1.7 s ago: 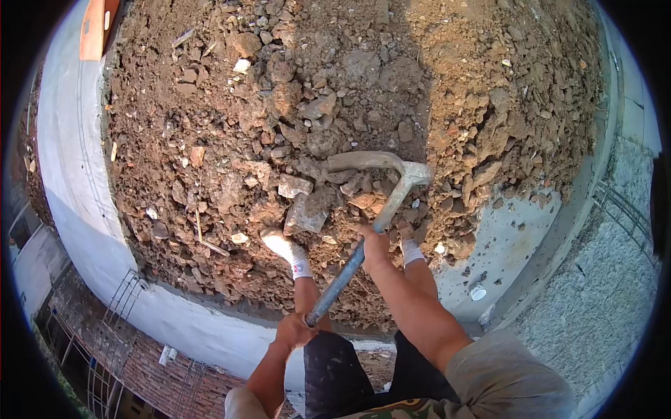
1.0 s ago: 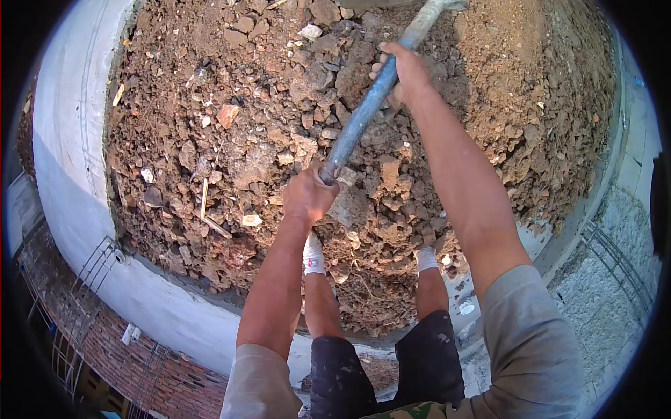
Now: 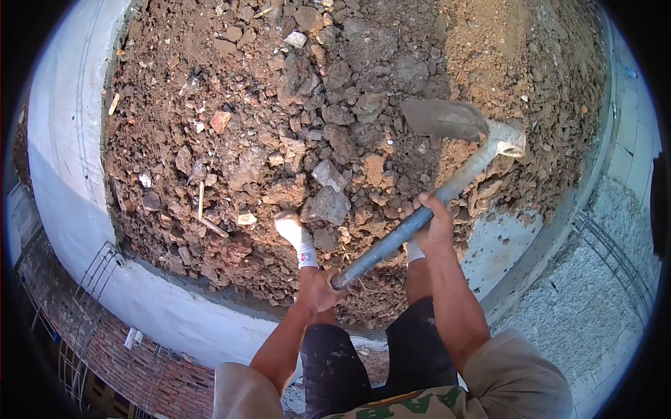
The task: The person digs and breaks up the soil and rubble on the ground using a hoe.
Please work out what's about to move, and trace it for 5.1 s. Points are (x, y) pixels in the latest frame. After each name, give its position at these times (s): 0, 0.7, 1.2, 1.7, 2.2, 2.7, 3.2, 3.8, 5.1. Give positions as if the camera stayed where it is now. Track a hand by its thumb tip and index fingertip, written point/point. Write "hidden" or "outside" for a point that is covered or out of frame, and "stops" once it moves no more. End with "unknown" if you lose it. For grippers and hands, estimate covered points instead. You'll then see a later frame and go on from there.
hoe with blue metal handle: (446, 193) (384, 246) (413, 246) (352, 258) (395, 272) (333, 270) (390, 260) (443, 267) (532, 302)
left hand: (345, 290)/(338, 275) (329, 357)/(318, 348) (328, 335)/(320, 326) (294, 355)/(290, 346) (303, 346)/(297, 337) (289, 364)/(282, 360) (313, 345)/(307, 334) (366, 366)/(347, 351) (152, 328)/(159, 323)
right hand: (423, 195)/(427, 195) (363, 253)/(364, 257) (394, 249)/(394, 252) (334, 263)/(335, 266) (376, 272)/(376, 273) (317, 276)/(319, 277) (373, 263)/(373, 264) (420, 264)/(418, 266) (529, 342)/(535, 340)

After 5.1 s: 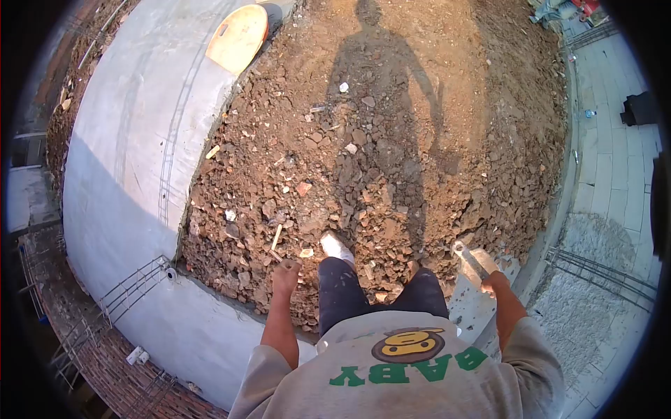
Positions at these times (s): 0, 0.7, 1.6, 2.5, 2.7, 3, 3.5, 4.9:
hoe with blue metal handle: (476, 267) (441, 172) (431, 85) (430, 79) (426, 91) (426, 91) (391, 80) (323, 146)
left hand: (299, 262)/(295, 266) (287, 236)/(285, 240) (264, 175)/(266, 183) (248, 116)/(251, 127) (261, 44)/(261, 55) (385, 84)/(382, 100) (393, 98)/(390, 103) (274, 193)/(272, 190)
right hand: (484, 291)/(488, 291) (454, 203)/(462, 203) (450, 107)/(458, 108) (448, 99)/(459, 105) (435, 105)/(445, 111) (424, 93)/(428, 101) (390, 79)/(394, 85) (310, 146)/(310, 149)

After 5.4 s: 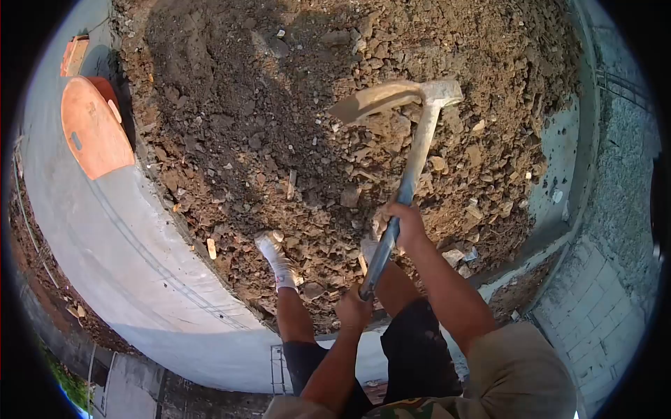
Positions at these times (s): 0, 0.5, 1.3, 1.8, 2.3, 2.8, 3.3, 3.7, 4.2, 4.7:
hoe with blue metal handle: (410, 178) (364, 164) (368, 151) (367, 260) (240, 167) (367, 260) (406, 306) (339, 247) (397, 312) (394, 279)
left hand: (373, 291)/(361, 287) (341, 278)/(330, 268) (339, 268)/(330, 259) (327, 357)/(324, 346) (275, 270)/(269, 265) (365, 344)/(359, 344) (375, 373)/(369, 368) (335, 332)/(331, 333) (361, 378)/(355, 374) (368, 348)/(363, 351)
right hand: (386, 203)/(387, 204) (344, 184)/(350, 184) (352, 170)/(351, 174) (337, 280)/(339, 286) (233, 185)/(240, 185) (357, 281)/(370, 270) (388, 327)/(389, 328) (330, 268)/(330, 269) (380, 319)/(380, 320) (385, 297)/(383, 294)

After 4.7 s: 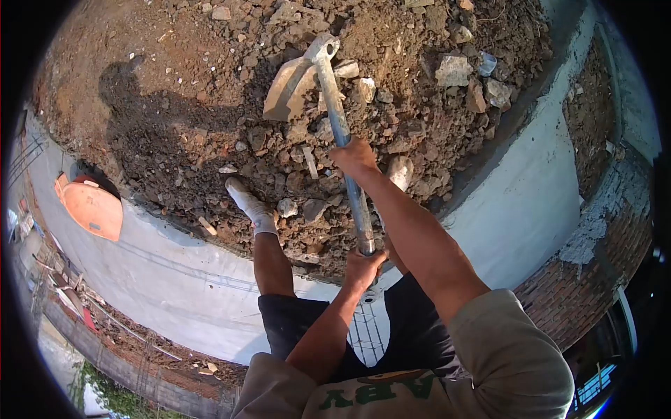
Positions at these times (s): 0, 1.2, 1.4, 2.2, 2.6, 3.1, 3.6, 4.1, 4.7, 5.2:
hoe with blue metal handle: (339, 124) (343, 193) (374, 244) (305, 189) (368, 209) (145, 210) (179, 233) (220, 223) (210, 169) (306, 99)
left hand: (385, 250)/(378, 257) (374, 306)/(365, 311) (386, 346)/(384, 350) (357, 296)/(354, 302) (371, 337)/(367, 333) (179, 277)/(181, 282) (189, 278)/(185, 280) (215, 281)/(207, 280) (184, 229)/(175, 230) (206, 189)/(184, 178)
right hand: (338, 153)/(344, 154) (335, 220)/(344, 217) (361, 271)/(369, 266) (303, 215)/(320, 204) (346, 238)/(354, 235) (343, 350)/(347, 337) (379, 379)/(382, 367) (458, 339)/(455, 336) (511, 305)/(504, 303) (517, 330)/(508, 326)

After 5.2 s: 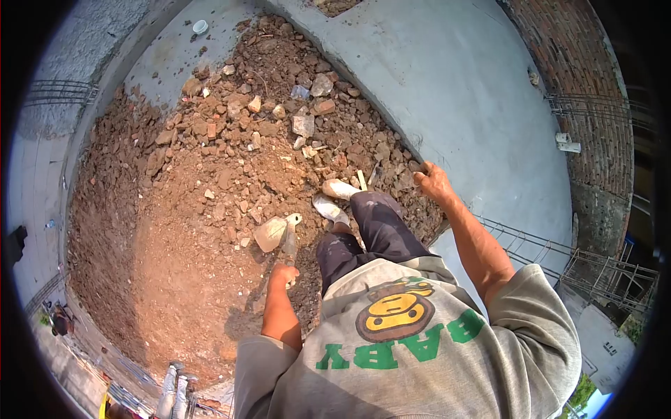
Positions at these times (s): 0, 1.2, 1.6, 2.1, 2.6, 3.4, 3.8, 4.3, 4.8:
hoe with blue metal handle: (287, 242) (284, 252) (280, 246) (276, 246) (284, 222) (289, 190) (279, 203) (279, 210) (283, 202)
left hand: (297, 274)/(293, 278) (298, 275)/(294, 263) (282, 267)/(288, 265) (293, 257)/(292, 260) (294, 244)/(292, 250) (306, 206)/(303, 214) (288, 231)/(283, 237) (288, 236)/(287, 242) (293, 227)/(290, 234)
right hand: (417, 175)/(420, 176) (434, 151)/(435, 154) (434, 183)/(435, 183) (409, 113)/(410, 113) (445, 174)/(446, 175) (398, 56)/(402, 59) (386, 83)/(391, 87) (395, 114)/(401, 117) (401, 94)/(405, 97)

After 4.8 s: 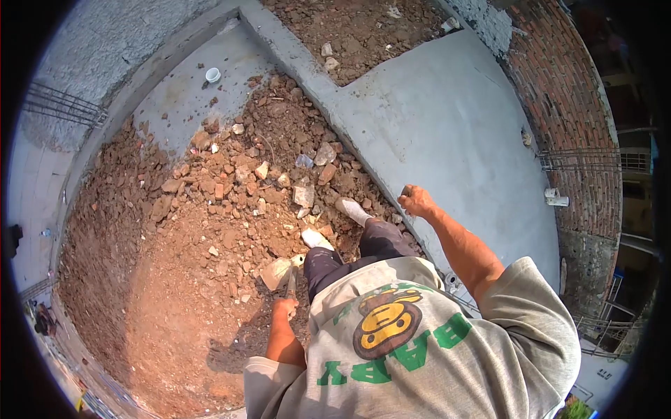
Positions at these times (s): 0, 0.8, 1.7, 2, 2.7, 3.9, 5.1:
hoe with blue metal handle: (290, 280) (298, 248) (299, 248) (285, 245) (293, 258) (363, 303) (327, 338)
left hand: (298, 302)/(295, 308) (293, 277)/(290, 278) (300, 275)/(297, 279) (283, 272)/(281, 277) (317, 281)/(322, 285) (377, 300)/(379, 299) (352, 337)/(354, 333)
right hand: (403, 199)/(407, 200) (433, 212)/(434, 217) (457, 186)/(458, 189) (429, 204)/(431, 205) (350, 135)/(354, 135) (253, 212)/(254, 203) (216, 260)/(214, 254)

